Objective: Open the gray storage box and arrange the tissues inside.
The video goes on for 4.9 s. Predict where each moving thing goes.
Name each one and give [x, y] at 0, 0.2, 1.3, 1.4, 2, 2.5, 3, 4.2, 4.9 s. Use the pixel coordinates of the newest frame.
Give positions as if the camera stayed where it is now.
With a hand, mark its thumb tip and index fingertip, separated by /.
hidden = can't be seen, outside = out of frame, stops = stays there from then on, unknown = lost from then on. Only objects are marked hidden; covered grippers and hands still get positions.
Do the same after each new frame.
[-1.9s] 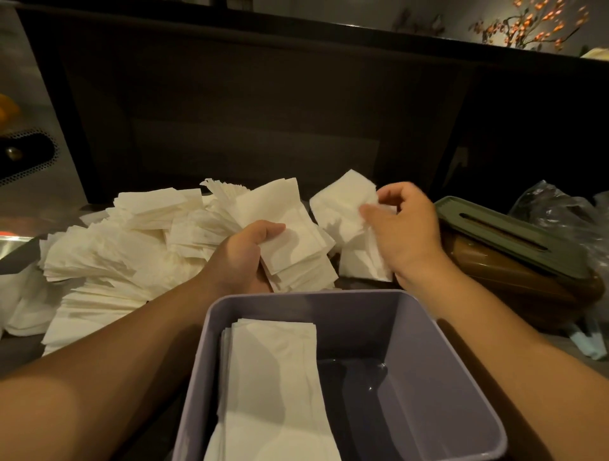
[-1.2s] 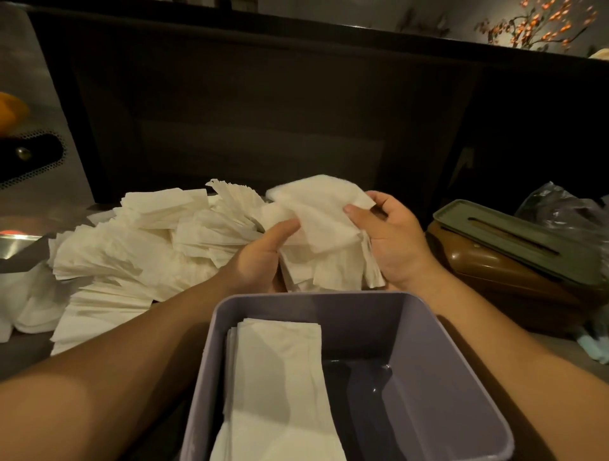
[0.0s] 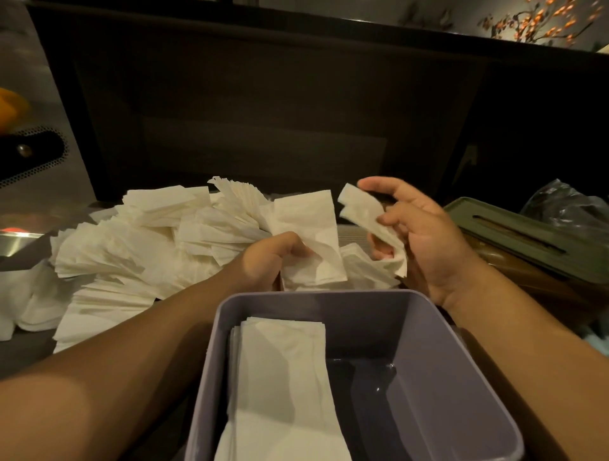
stack of white tissues: [309, 238] [309, 242] [282, 218] [280, 216] [301, 228] [303, 229] [267, 209] [296, 221] [307, 233]
folded white tissue: [369, 219] [364, 207] hidden hidden hidden hidden hidden hidden hidden
folded white tissue: hidden hidden [332, 261] [339, 248] [337, 235] hidden hidden hidden hidden
folded white tissue: hidden hidden hidden hidden hidden [376, 285] [359, 268] [338, 235] [370, 226]
left hand: [309, 247]/[310, 250] [304, 243]/[304, 241] [279, 204]/[285, 205] [281, 203]/[287, 206] [325, 226]/[333, 228] [298, 217]/[301, 209] [257, 190]/[252, 178] [314, 217]/[316, 200] [310, 224]/[315, 220]
right hand: [375, 215]/[357, 183] [374, 207]/[374, 173] [345, 244]/[332, 242] [352, 231]/[341, 223] [335, 222]/[346, 196] [353, 306]/[344, 263] [337, 245]/[330, 238] [314, 225]/[323, 209] [349, 217]/[354, 185]

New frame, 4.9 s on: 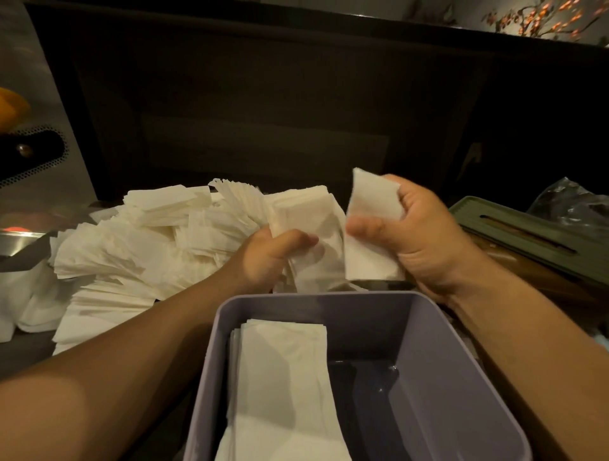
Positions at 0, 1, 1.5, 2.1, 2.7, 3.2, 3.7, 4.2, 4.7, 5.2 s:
stack of white tissues: [309, 233] [333, 245] [332, 245] [323, 246] [328, 250] [330, 252] [333, 253] [339, 262] [333, 254] [330, 250]
left hand: [312, 223]/[317, 219] [334, 271]/[316, 218] [325, 263]/[316, 206] [334, 266]/[314, 226] [322, 271]/[320, 216] [336, 269]/[324, 212] [327, 271]/[323, 223] [333, 280]/[337, 227] [334, 272]/[315, 213] [341, 278]/[330, 225]
right hand: [352, 216]/[357, 184] [338, 260]/[344, 217] [340, 268]/[344, 204] [333, 264]/[313, 238] [343, 266]/[330, 208] [336, 268]/[341, 207] [337, 273]/[343, 204] [378, 255]/[330, 216] [331, 296]/[336, 217] [336, 273]/[340, 209]

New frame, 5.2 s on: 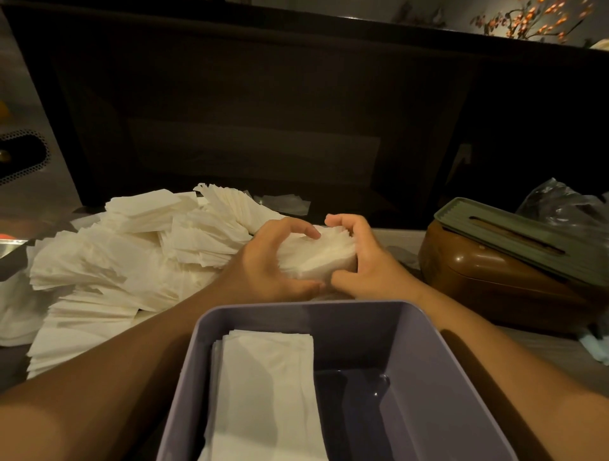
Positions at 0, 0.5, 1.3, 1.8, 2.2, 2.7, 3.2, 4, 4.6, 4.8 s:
stack of white tissues: [319, 254] [319, 257] [329, 205] [285, 237] [280, 238] [293, 244] [302, 246] [323, 243] [315, 236] [313, 231]
folded white tissue: hidden hidden hidden hidden [318, 253] [382, 225] [335, 211] hidden hidden hidden
left hand: [330, 283]/[318, 229] [314, 279]/[315, 219] [309, 222]/[288, 229] [290, 207]/[309, 216] [284, 212]/[305, 222] [286, 215]/[315, 219] [302, 216]/[322, 222] [328, 265]/[335, 236] [328, 266]/[312, 222] [334, 278]/[310, 224]
right hand: [325, 277]/[329, 213] [326, 273]/[330, 206] [329, 227]/[349, 203] [300, 290]/[289, 227] [323, 253]/[302, 231] [413, 190]/[375, 176] [324, 206]/[325, 199] [338, 238]/[336, 191] [319, 242]/[341, 184] [317, 252]/[319, 224]

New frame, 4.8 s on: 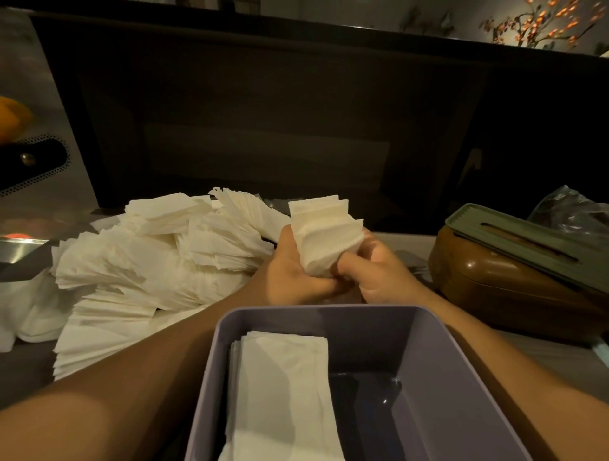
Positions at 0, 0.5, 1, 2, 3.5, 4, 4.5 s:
stack of white tissues: [324, 236] [322, 240] [338, 234] [334, 262] [336, 266] [338, 258] [336, 259]
left hand: [345, 282]/[321, 229] [334, 275]/[307, 214] [325, 259]/[307, 217] [349, 290]/[340, 241] [321, 242]/[319, 241] [348, 293]/[329, 210] [332, 272]/[315, 215]
right hand: [329, 256]/[331, 229] [326, 262]/[333, 215] [345, 261]/[369, 194] [340, 283]/[341, 216] [343, 272]/[344, 227] [347, 260]/[353, 224] [347, 270]/[347, 222]

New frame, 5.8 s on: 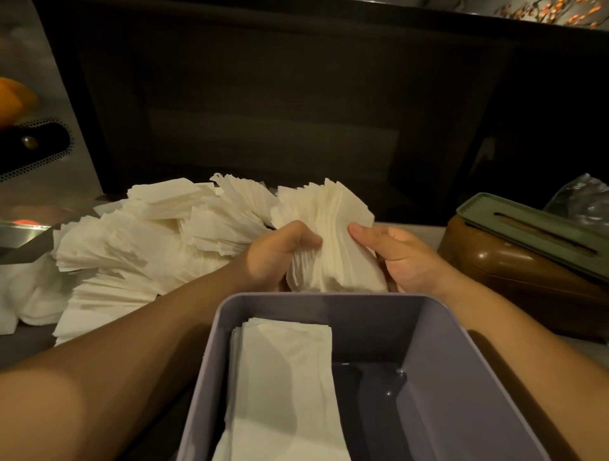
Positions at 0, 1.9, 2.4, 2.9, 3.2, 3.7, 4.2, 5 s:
stack of white tissues: [330, 238] [342, 235] [340, 236] [337, 240] [303, 235] [296, 234] [310, 233] [298, 217]
small bunch of white tissues: hidden hidden hidden hidden [344, 233] [349, 230] [447, 225] [372, 240]
left hand: [318, 232]/[323, 238] [328, 213]/[327, 202] [333, 219]/[339, 219] [326, 225]/[350, 238] [310, 204]/[329, 211] [304, 210]/[319, 213] [308, 214]/[318, 208] [307, 205]/[316, 222]

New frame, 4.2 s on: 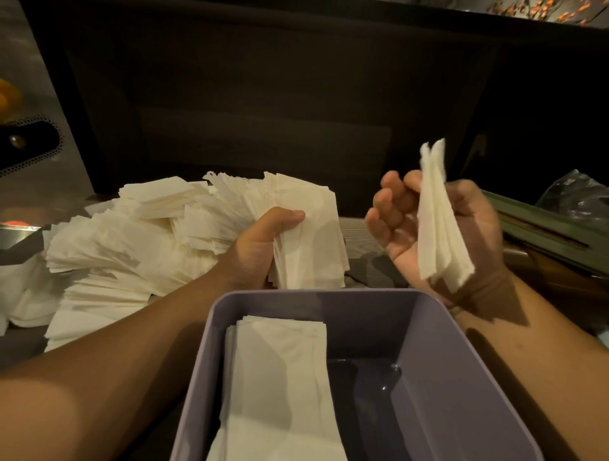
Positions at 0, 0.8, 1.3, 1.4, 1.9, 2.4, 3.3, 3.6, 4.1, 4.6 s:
stack of white tissues: [304, 230] [292, 214] [283, 214] [286, 209] [283, 214] [282, 217] [281, 214] [282, 218] [288, 219] [288, 219]
small bunch of white tissues: [440, 221] [366, 236] [377, 224] [369, 241] [382, 222] [374, 220] [350, 243] [375, 227] [368, 236] [368, 240]
left hand: [302, 211]/[312, 205] [301, 203]/[310, 219] [287, 192]/[291, 195] [295, 188]/[292, 201] [284, 193]/[285, 189] [280, 189]/[279, 189] [280, 192]/[280, 197] [279, 190]/[273, 183] [281, 190]/[281, 185] [283, 192]/[284, 185]
right hand: [432, 184]/[405, 179] [377, 209]/[337, 201] [407, 188]/[363, 174] [387, 210]/[335, 205] [402, 192]/[361, 177] [402, 195]/[371, 179] [374, 216]/[341, 212] [397, 200]/[366, 184] [385, 207]/[370, 193] [377, 213]/[357, 203]

